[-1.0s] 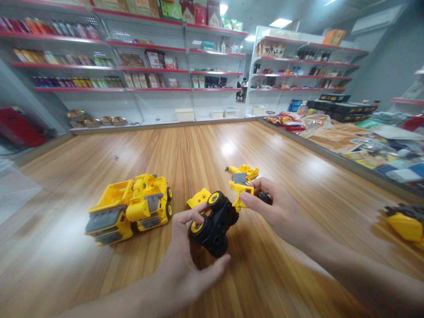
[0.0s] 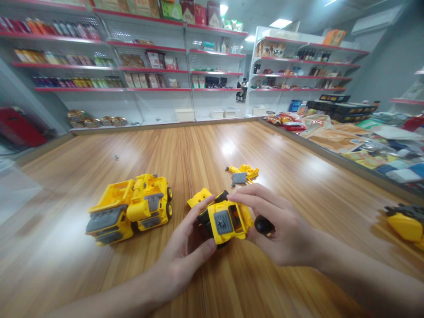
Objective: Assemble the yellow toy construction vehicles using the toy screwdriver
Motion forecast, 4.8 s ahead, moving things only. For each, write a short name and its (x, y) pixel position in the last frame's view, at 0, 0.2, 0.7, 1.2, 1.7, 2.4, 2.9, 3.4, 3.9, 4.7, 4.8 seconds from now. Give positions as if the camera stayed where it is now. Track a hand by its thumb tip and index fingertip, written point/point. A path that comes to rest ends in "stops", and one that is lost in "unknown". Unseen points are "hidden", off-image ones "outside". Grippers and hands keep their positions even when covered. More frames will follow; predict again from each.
black toy truck chassis with wheels: (209, 221) (211, 224) (222, 242) (234, 238) (234, 251) (217, 260) (230, 237) (230, 242) (226, 232) stops
yellow toy truck cab: (228, 221) (229, 221) (228, 224) (226, 210) (222, 212) (212, 212) (216, 206) (213, 215) (208, 211) (208, 212) (211, 211)
black toy screwdriver: (264, 226) (266, 229) (261, 224) (257, 222) (252, 229) (262, 199) (253, 223) (250, 221) (252, 214) (258, 208) (259, 211)
left hand: (218, 238)/(216, 202) (218, 238)/(219, 202) (218, 231)/(214, 196) (219, 230)/(216, 201) (216, 231)/(218, 212) (217, 218)/(214, 216) (209, 214)/(220, 213) (223, 235)/(225, 219) (216, 222)/(222, 213) (218, 228)/(221, 214) (220, 236)/(218, 214)
right hand: (249, 227)/(232, 200) (253, 228)/(233, 203) (246, 230)/(228, 202) (235, 244)/(227, 200) (228, 239)/(228, 226) (241, 199)/(253, 213) (232, 230)/(239, 238) (227, 227)/(240, 233) (237, 230)/(237, 214) (240, 226)/(241, 208) (241, 232)/(240, 212)

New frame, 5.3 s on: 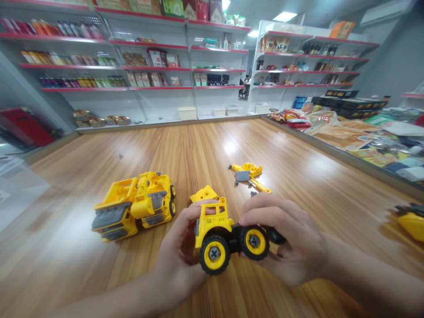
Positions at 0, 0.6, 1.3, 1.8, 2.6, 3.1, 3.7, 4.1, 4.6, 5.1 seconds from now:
black toy truck chassis with wheels: (235, 242) (235, 248) (233, 227) (234, 248) (232, 247) (236, 248) (233, 249) (234, 251) (232, 246) (232, 244)
yellow toy truck cab: (213, 221) (206, 225) (210, 209) (205, 223) (209, 224) (210, 222) (212, 226) (212, 228) (210, 223) (210, 222)
black toy screwdriver: (276, 235) (285, 264) (272, 218) (262, 198) (267, 244) (274, 224) hidden hidden hidden (255, 233)
small gray toy screw: (253, 196) (253, 196) (252, 197) (251, 197) (232, 239) hidden hidden hidden hidden hidden
left hand: (223, 258)/(211, 215) (221, 258)/(206, 221) (220, 230)/(220, 213) (220, 231)/(225, 230) (228, 228)/(224, 232) (228, 228)/(226, 232) (229, 235)/(224, 237) (230, 235)/(224, 236) (228, 229)/(225, 232) (227, 225)/(223, 230)
right hand: (253, 248)/(245, 228) (267, 252)/(248, 248) (244, 229)/(242, 206) (254, 198)/(253, 198) (245, 246)/(241, 247) (259, 236)/(243, 223) (247, 249)/(244, 253) (247, 248)/(248, 255) (242, 243)/(247, 249) (243, 242)/(244, 246)

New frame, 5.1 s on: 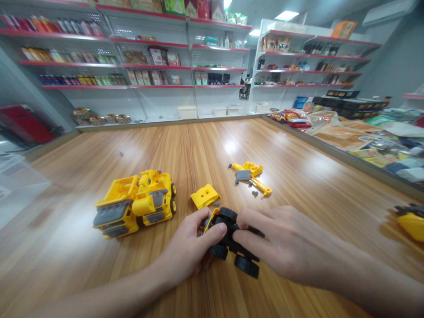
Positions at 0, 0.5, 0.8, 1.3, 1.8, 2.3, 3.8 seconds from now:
black toy truck chassis with wheels: (233, 242) (232, 246) (235, 246) (234, 244) (232, 245) (233, 241) (224, 211)
yellow toy truck cab: (211, 220) (212, 223) (212, 222) (210, 220) (211, 220) (209, 218) (198, 215)
black toy screwdriver: (256, 231) (259, 228) (262, 226) (266, 222) (256, 233) (264, 222) hidden
left hand: (227, 223)/(223, 228) (229, 229)/(224, 232) (228, 227)/(225, 228) (226, 225)/(224, 229) (226, 224)/(223, 229) (226, 223)/(222, 227) (216, 223)/(203, 214)
right hand: (244, 240)/(245, 244) (242, 243)/(247, 250) (249, 237)/(238, 237) (250, 233)/(234, 227) (244, 243)/(241, 244) (260, 245)/(243, 241) (242, 232)/(233, 232)

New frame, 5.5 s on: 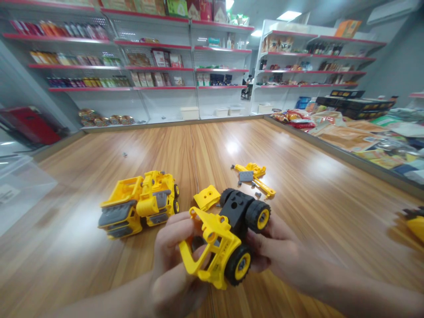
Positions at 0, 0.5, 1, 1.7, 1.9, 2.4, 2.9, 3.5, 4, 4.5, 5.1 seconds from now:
black toy truck chassis with wheels: (240, 222) (265, 261) (252, 235) (240, 206) (241, 206) (237, 195) (245, 192) (244, 206) (244, 206) (249, 211) (253, 226)
yellow toy truck cab: (210, 248) (212, 254) (214, 259) (215, 216) (216, 215) (215, 207) (220, 200) (214, 209) (214, 209) (221, 215) (236, 224)
black toy screwdriver: hidden hidden hidden hidden (259, 227) hidden hidden hidden hidden (267, 193) (264, 213)
right hand: (244, 236)/(244, 242) (269, 279)/(244, 247) (251, 263)/(244, 265) (243, 208)/(251, 235) (245, 208)/(246, 217) (240, 204)/(242, 218) (248, 202)/(249, 207) (244, 220)/(246, 221) (245, 227)/(250, 224) (263, 202)/(257, 197) (244, 241)/(244, 221)

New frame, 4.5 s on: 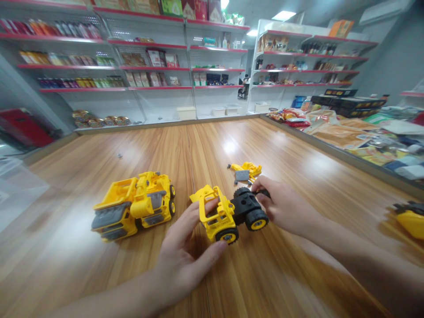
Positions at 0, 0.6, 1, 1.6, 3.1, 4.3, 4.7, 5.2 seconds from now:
black toy truck chassis with wheels: (243, 210) (248, 225) (249, 230) (248, 237) (247, 240) (225, 258) (222, 257) (224, 264)
yellow toy truck cab: (216, 215) (231, 223) (234, 224) (229, 236) (230, 232) (204, 233) (198, 229) (208, 225)
black toy screwdriver: (262, 192) (258, 211) (255, 219) (265, 215) (281, 215) (256, 243) (258, 217) (254, 218)
yellow truck bed plate with two holes: (199, 193) (199, 193) (199, 193) (206, 197) (255, 211) (233, 238) (227, 238) (235, 249)
left hand: (218, 243)/(215, 205) (227, 243)/(235, 212) (225, 240)/(236, 226) (207, 219)/(207, 193) (222, 253)/(231, 224) (213, 254)/(226, 245) (207, 230)/(209, 202) (217, 238)/(221, 209)
right hand: (258, 200)/(252, 195) (239, 240)/(239, 220) (239, 238)/(250, 224) (243, 237)/(242, 217) (261, 226)/(251, 197) (238, 268)/(234, 223) (247, 212)/(241, 209) (251, 214)/(240, 210)

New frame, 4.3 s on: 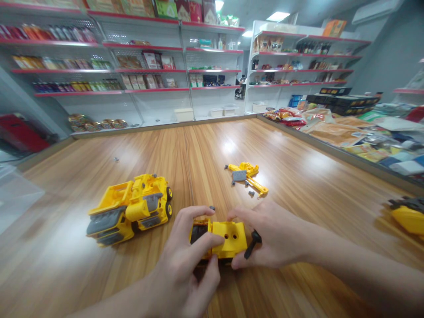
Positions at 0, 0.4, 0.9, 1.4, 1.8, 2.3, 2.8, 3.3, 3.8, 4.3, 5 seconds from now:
black toy truck chassis with wheels: (222, 260) (220, 258) (221, 266) (221, 283) (216, 266) (213, 250) (225, 247) (217, 212) (224, 218) (229, 219) (231, 222)
yellow toy truck cab: (201, 235) (195, 231) (205, 227) (210, 235) (207, 218) (211, 210) (211, 209) (226, 240) (229, 248) (232, 250) (230, 253)
black toy screwdriver: (253, 243) (255, 217) (252, 218) (242, 225) (239, 224) (249, 206) (255, 197) (264, 204) (257, 219) (254, 218) (258, 193)
yellow truck bed plate with two holes: (229, 238) (223, 239) (232, 250) (235, 269) (228, 252) (228, 241) (237, 231) (211, 182) (217, 186) (223, 187) (229, 188)
left hand: (210, 255)/(223, 246) (204, 232)/(205, 204) (214, 239)/(218, 210) (216, 249)/(222, 216) (207, 233)/(220, 239) (202, 244)/(227, 227) (211, 235)/(228, 217) (211, 215)/(223, 216) (212, 214)/(227, 224) (224, 243)/(233, 222) (224, 239)/(235, 222)
right hand: (236, 269)/(231, 224) (244, 212)/(238, 209) (248, 214)/(238, 211) (241, 226)/(235, 226) (238, 226)/(235, 225) (240, 211)/(248, 217) (241, 198)/(247, 206) (243, 203)/(240, 200) (244, 218)/(234, 214) (246, 214)/(234, 214) (259, 199)/(250, 196)

